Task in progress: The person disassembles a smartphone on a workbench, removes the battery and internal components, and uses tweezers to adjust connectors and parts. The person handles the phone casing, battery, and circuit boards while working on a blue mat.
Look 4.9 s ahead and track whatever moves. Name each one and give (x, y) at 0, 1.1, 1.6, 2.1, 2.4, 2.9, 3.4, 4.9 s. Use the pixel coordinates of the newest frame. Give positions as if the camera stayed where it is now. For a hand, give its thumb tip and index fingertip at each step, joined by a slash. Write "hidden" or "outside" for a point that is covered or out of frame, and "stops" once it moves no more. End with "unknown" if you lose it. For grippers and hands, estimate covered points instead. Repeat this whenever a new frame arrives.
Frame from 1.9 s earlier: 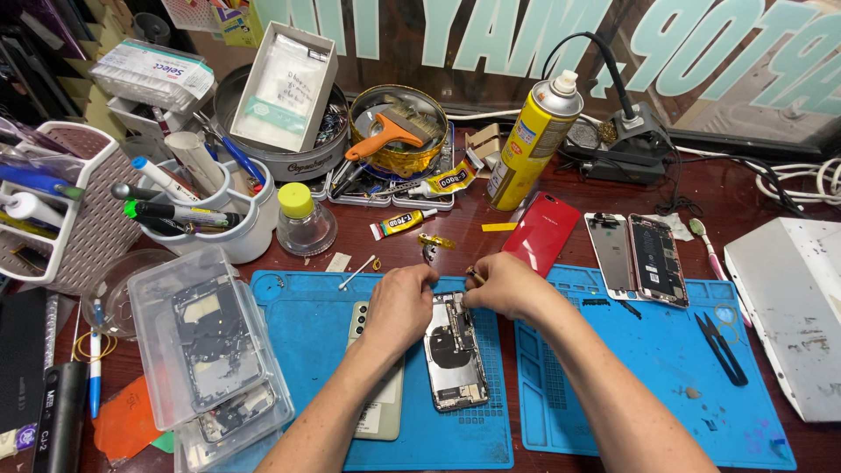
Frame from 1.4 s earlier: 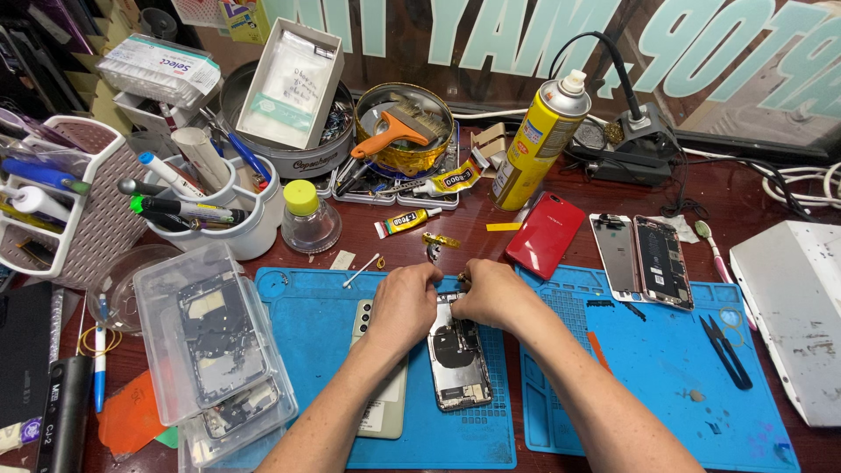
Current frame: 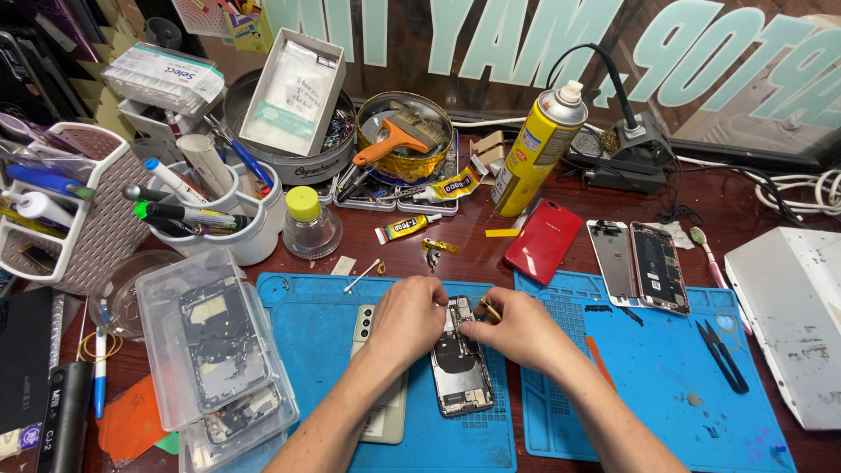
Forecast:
opened smartphone chassis: (460, 357) (486, 272) (488, 271) (469, 307) (469, 310) (482, 291) (495, 285) (484, 277)
brass precision screwdriver: (489, 310) (561, 286) (558, 287) (544, 285) (524, 281) (572, 298) stops
left hand: (438, 308)/(441, 303) (464, 286)/(474, 263) (466, 280)/(474, 260) (443, 268)/(450, 268) (443, 269)/(451, 271) (462, 282)/(463, 277) (484, 297)/(478, 286) (483, 298)/(475, 284)
right hand: (467, 329)/(483, 317) (526, 284)/(529, 275) (523, 282)/(525, 272) (526, 283)/(533, 273) (514, 293)/(523, 276) (494, 304)/(511, 268) (507, 297)/(521, 263) (500, 290)/(516, 248)

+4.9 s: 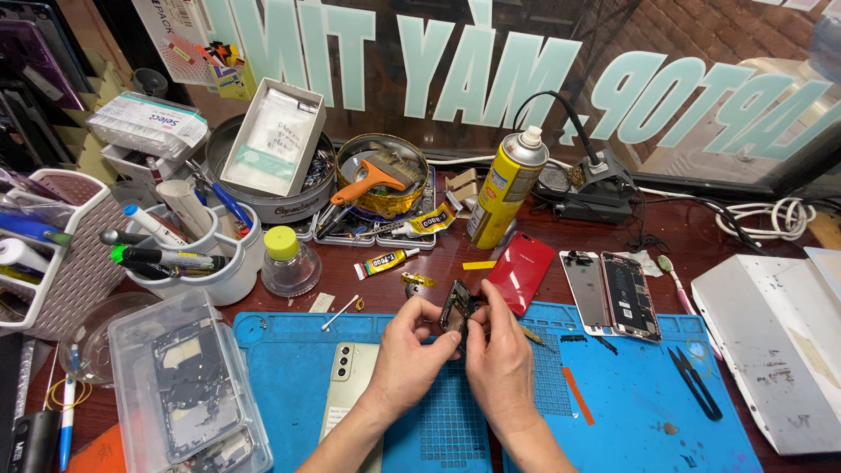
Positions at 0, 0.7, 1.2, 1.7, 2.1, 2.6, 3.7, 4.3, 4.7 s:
opened smartphone chassis: (459, 313) (445, 321) (438, 330) (448, 328) (450, 324) (437, 333) (438, 339) stops
left hand: (458, 333)/(449, 320) (418, 303)/(419, 288) (435, 322)/(422, 289) (452, 330)/(448, 303) (453, 329)/(451, 298) (431, 319)/(429, 293) (438, 335)/(433, 301) (433, 328)/(422, 291) (436, 325)/(424, 292)
right hand: (475, 325)/(488, 283) (480, 327)/(488, 291) (464, 337)/(476, 309) (463, 337)/(467, 326) (461, 333)/(467, 324) (458, 340)/(461, 309) (451, 345)/(465, 301) (465, 347)/(451, 331) (457, 350)/(446, 331)

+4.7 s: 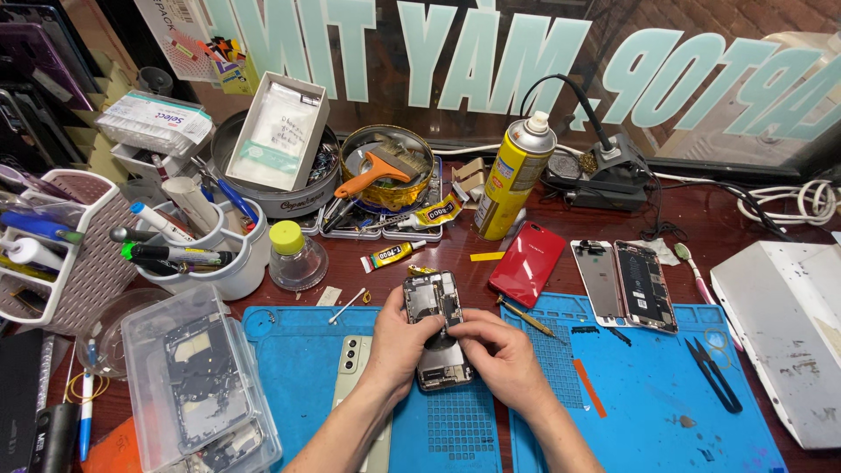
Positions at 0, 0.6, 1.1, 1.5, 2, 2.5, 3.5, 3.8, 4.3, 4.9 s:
opened smartphone chassis: (438, 331) (448, 323) (443, 324) (440, 322) (457, 340) (466, 343) (429, 317) (428, 315) (426, 313) (420, 317)
small SIM ejector pin: hidden hidden hidden hidden hidden (675, 422) (456, 304) (450, 306) (448, 311) (452, 319)
left hand: (441, 317)/(429, 284) (443, 313)/(441, 277) (440, 312)/(434, 283) (439, 311)/(425, 281) (460, 326)/(452, 293) (471, 328)/(463, 296) (429, 303)/(416, 271) (428, 301)/(416, 271) (427, 301)/(413, 270) (431, 305)/(415, 284)
right hand: (462, 341)/(451, 323) (461, 347)/(458, 307) (463, 335)/(472, 290) (454, 342)/(456, 304) (652, 381)/(648, 373) (683, 432)/(689, 424) (468, 305)/(463, 297) (462, 312)/(459, 302) stops

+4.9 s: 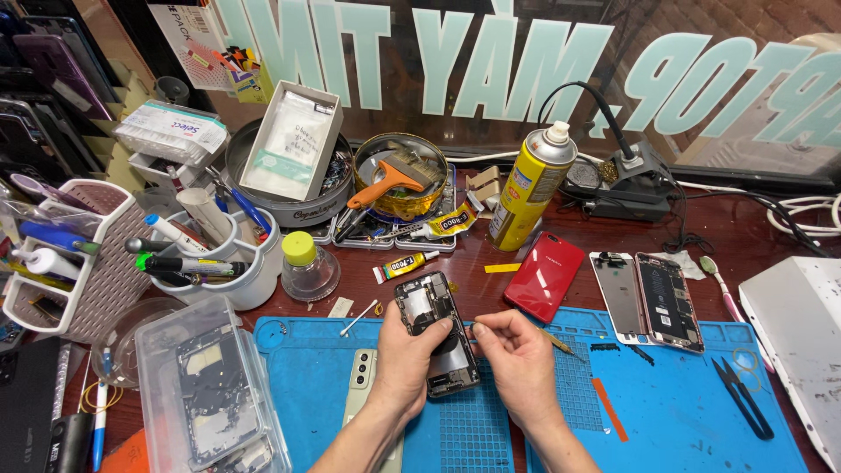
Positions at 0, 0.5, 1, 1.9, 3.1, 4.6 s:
opened smartphone chassis: (438, 334) (439, 343) (449, 350) (449, 337) (447, 341) (452, 344)
small SIM ejector pin: (470, 335) (472, 360) hidden hidden hidden hidden
left hand: (449, 322)/(431, 299) (454, 334)/(441, 307) (464, 345)/(448, 312) (450, 339)/(444, 296) (446, 327)/(446, 302) (452, 330)/(449, 311)
right hand: (478, 327)/(475, 321) (478, 372)/(478, 363) (482, 358)/(473, 324) (467, 340)/(473, 310) (466, 340)/(474, 320) (462, 345)/(474, 323)

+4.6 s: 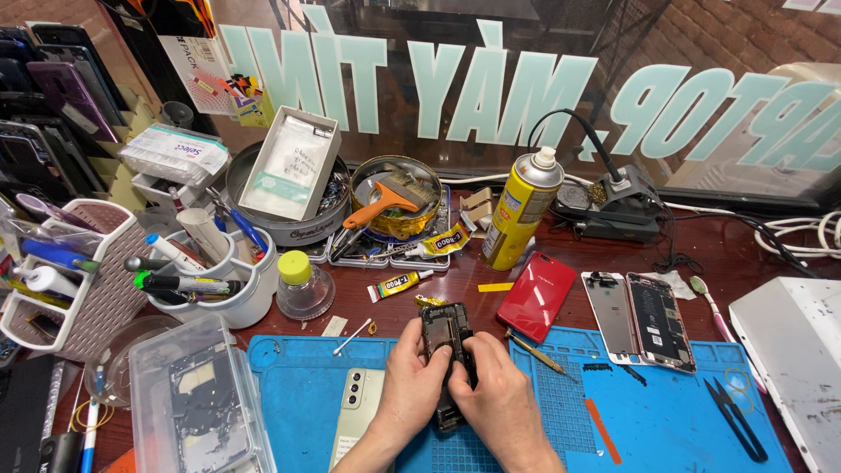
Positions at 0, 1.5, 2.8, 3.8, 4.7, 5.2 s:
opened smartphone chassis: (448, 363) (458, 374) (439, 368) (448, 376) (433, 363) (456, 382)
left hand: (448, 349)/(446, 330) (445, 345)/(446, 312) (432, 336)/(433, 318) (443, 339)/(441, 312) (423, 333)/(423, 318) (447, 348)/(443, 327)
right hand: (457, 364)/(469, 342) (476, 344)/(482, 293) (453, 366)/(465, 317) (487, 340)/(477, 325) (553, 329)/(551, 319) (473, 358)/(466, 354)

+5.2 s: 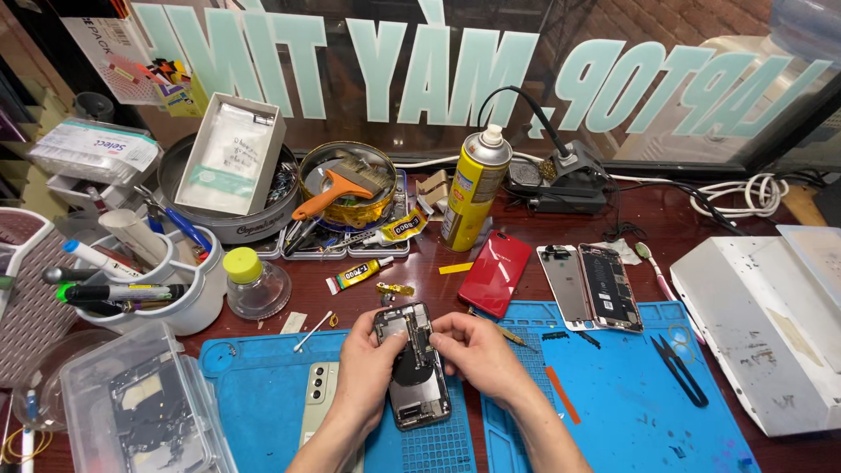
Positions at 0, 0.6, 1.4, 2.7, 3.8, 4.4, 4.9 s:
opened smartphone chassis: (413, 365) (402, 353) (407, 352) (362, 334) stops
thin white strip: hidden hidden hidden (288, 334) outside outside (20, 387)
left hand: (404, 333)/(399, 312) (380, 334)/(377, 310) (399, 345)/(396, 329) (258, 308)/(260, 296) outside outside outside
right hand: (430, 340)/(424, 336) (427, 339)/(420, 327) (425, 342)/(426, 329) (271, 289)/(258, 294) outside outside (7, 375)/(13, 375)

